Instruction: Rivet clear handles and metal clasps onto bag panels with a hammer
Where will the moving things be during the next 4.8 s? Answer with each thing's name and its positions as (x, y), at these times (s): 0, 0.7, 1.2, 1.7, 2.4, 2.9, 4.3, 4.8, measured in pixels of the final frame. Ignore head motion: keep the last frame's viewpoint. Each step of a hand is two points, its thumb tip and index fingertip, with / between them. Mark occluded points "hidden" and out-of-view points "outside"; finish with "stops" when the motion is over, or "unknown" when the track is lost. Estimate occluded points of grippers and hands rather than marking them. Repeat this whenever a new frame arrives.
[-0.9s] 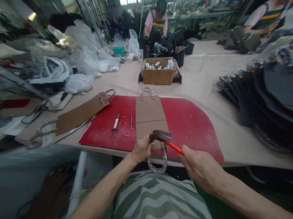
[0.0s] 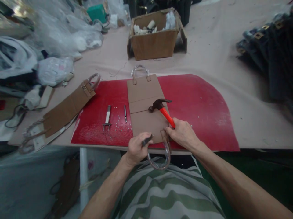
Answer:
claw hammer with orange and black handle: (171, 121) (171, 122) (170, 122) (170, 122) (180, 124) (210, 157) (170, 122) (170, 122)
flat dark metal punch: (146, 141) (146, 134) (147, 133) (149, 132) (154, 132) (154, 132) (115, 109) (116, 110)
left hand: (149, 139)/(151, 137) (151, 135)/(151, 133) (152, 135)/(153, 132) (153, 134)/(155, 132) (155, 136)/(157, 134) (155, 137)/(157, 136) (115, 113)/(113, 113) (127, 109)/(124, 111)
right hand: (168, 127)/(171, 128) (168, 127)/(171, 127) (167, 127)/(170, 126) (168, 127)/(170, 127) (180, 125)/(184, 136) (214, 168)/(222, 180) (165, 128)/(171, 128) (165, 127)/(171, 128)

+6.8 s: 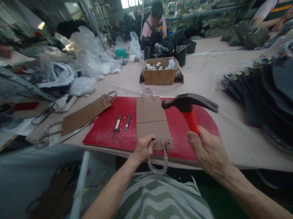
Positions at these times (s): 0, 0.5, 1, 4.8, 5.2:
claw hammer with orange and black handle: (195, 130) (178, 151) (181, 139) (187, 131) (189, 134)
slim round metal punch: (153, 139) (154, 139) (154, 139) (132, 125) (132, 125)
tan bag panel with handles and metal clasp: (86, 114) (86, 114) (86, 114) (117, 82) (156, 115)
left hand: (154, 141)/(156, 142) (154, 142)/(156, 142) (154, 142)/(156, 141) (134, 86)/(135, 86) (157, 153)/(162, 156)
right hand: (186, 134)/(189, 143) (183, 151)/(187, 159) (180, 144)/(183, 150) (177, 149)/(176, 143) (190, 141)/(191, 137)

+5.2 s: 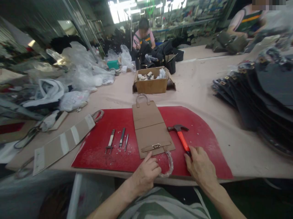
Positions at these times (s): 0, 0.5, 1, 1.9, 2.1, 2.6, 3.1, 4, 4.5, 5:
two-pronged metal punch: (111, 141) (111, 141) (111, 137) (130, 143) (136, 145) (136, 146) (137, 146) (132, 148) (133, 149) (137, 147)
tan bag panel with handles and metal clasp: (151, 127) (154, 130) stops
left hand: (154, 172)/(160, 175) (161, 182)/(165, 182) (115, 141)/(113, 140) (135, 143)/(134, 142) (141, 147)/(139, 144) (143, 148)/(141, 147) (144, 149)/(142, 148) (138, 151)/(137, 148) (139, 151)/(138, 149) (142, 151)/(142, 147)
right hand: (188, 153)/(189, 149) (178, 149)/(181, 143) (166, 156)/(166, 148) (172, 177)/(177, 170) (170, 179)/(177, 177) (163, 174)/(160, 175) (150, 158)/(149, 160) (149, 161)/(149, 166) (149, 161)/(147, 158) unknown

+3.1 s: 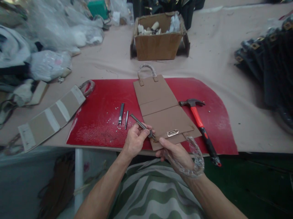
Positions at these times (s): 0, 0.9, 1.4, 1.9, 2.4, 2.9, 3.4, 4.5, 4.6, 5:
claw hammer with orange and black handle: (200, 125) (200, 125) (200, 125) (200, 125) (200, 125) (200, 125) (204, 127) outside (268, 174) (220, 133)
two-pronged metal punch: (141, 125) (137, 127) (137, 128) (142, 126) (144, 126) (148, 133) (149, 132) (153, 131) (154, 130) (153, 134)
left hand: (151, 129)/(147, 127) (145, 131)/(144, 128) (146, 132)/(144, 129) (150, 132)/(150, 127) (149, 133)/(150, 129) (152, 139)/(154, 135) (154, 140)/(156, 136) stops
right hand: (159, 139)/(156, 139) (158, 142)/(157, 146) (158, 142)/(154, 138) unknown

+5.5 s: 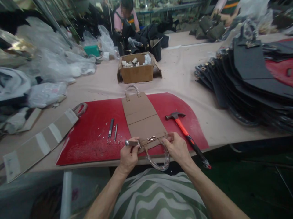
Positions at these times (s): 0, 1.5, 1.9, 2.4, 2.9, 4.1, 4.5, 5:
claw hammer with orange and black handle: (186, 134) (186, 134) (186, 134) (186, 134) (186, 134) (186, 134) (184, 134) (208, 111)
two-pronged metal punch: (132, 144) (142, 120) (143, 121) (144, 121) (145, 122) (152, 129) (154, 131) (157, 130)
left hand: (136, 145)/(138, 141) (150, 123)/(150, 123) (150, 125)/(151, 124) (151, 125)/(152, 124) (151, 127)/(153, 126) (155, 136)/(157, 133) (156, 137)/(158, 135) (157, 138)/(159, 137)
right hand: (163, 139)/(167, 135) (158, 132)/(157, 134) (157, 132)/(157, 135) (157, 132)/(155, 134) (158, 140)/(155, 139) (175, 143)/(174, 141) (186, 139)/(186, 135) (201, 122)/(199, 130)

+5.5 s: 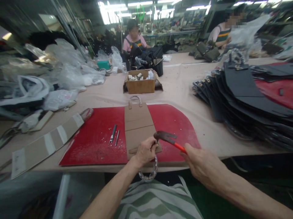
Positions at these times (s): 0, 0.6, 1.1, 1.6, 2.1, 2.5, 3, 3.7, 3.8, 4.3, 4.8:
claw hammer with orange and black handle: (182, 149) (183, 140) stops
flat dark metal punch: (113, 134) (113, 134) (113, 134) (113, 134) (113, 134) (113, 134) (113, 128) (115, 131) (122, 133) (130, 141) (132, 145)
two-pronged metal punch: (156, 140) (151, 134) (104, 128) stops
left hand: (155, 145)/(157, 144) (154, 141)/(156, 140) (106, 134)/(104, 138) (134, 148)/(131, 147) (130, 153)/(134, 153) (128, 158)/(136, 152) (113, 132)/(112, 132) (117, 129)/(114, 129) (124, 131)/(120, 130) (133, 140)/(131, 137) (134, 144)/(134, 142)
right hand: (189, 148)/(195, 154) (164, 139)/(163, 133) (155, 145)/(153, 146) (154, 147)/(150, 147) (153, 150)/(152, 151) (154, 149)/(150, 149) (150, 150)/(148, 145) stops

